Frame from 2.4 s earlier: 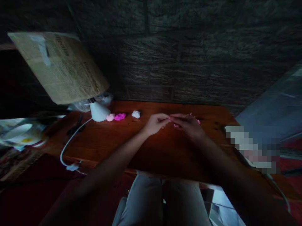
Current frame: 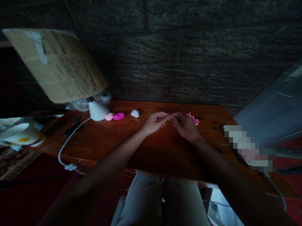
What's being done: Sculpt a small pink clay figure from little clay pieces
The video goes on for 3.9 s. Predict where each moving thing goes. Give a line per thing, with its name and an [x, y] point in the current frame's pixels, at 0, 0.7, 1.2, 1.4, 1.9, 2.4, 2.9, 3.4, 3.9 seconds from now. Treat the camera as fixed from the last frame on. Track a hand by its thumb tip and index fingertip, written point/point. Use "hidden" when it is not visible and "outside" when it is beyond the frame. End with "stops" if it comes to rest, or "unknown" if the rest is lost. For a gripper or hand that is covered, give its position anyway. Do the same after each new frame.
right hand: [170, 116]/[168, 120] [169, 116]/[168, 119] [169, 116]/[168, 119] [169, 115]/[168, 118] [168, 117]/[168, 119] [168, 118]/[168, 119] [169, 117]/[172, 114] [169, 117]/[171, 113] [167, 118]/[166, 118]

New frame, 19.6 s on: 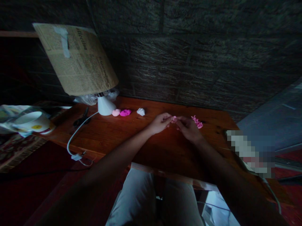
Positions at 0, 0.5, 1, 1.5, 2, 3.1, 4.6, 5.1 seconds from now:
small pink clay figure: [174, 119] [175, 118] [176, 119] [175, 119] [188, 113] [181, 116] [179, 115] [179, 115]
small pink clay piece: [180, 126] [180, 126] [180, 126] [180, 126] [180, 128] [177, 117] stops
left hand: [176, 117]/[173, 122] [177, 118]/[174, 121] [178, 119]/[175, 121] [178, 121]/[175, 124] [180, 129]/[179, 124] [179, 121]/[177, 117] stops
right hand: [173, 118]/[171, 122] [174, 117]/[172, 122] [175, 117]/[172, 120] [174, 119]/[172, 120] [186, 113]/[187, 113] [180, 116]/[181, 114] stops

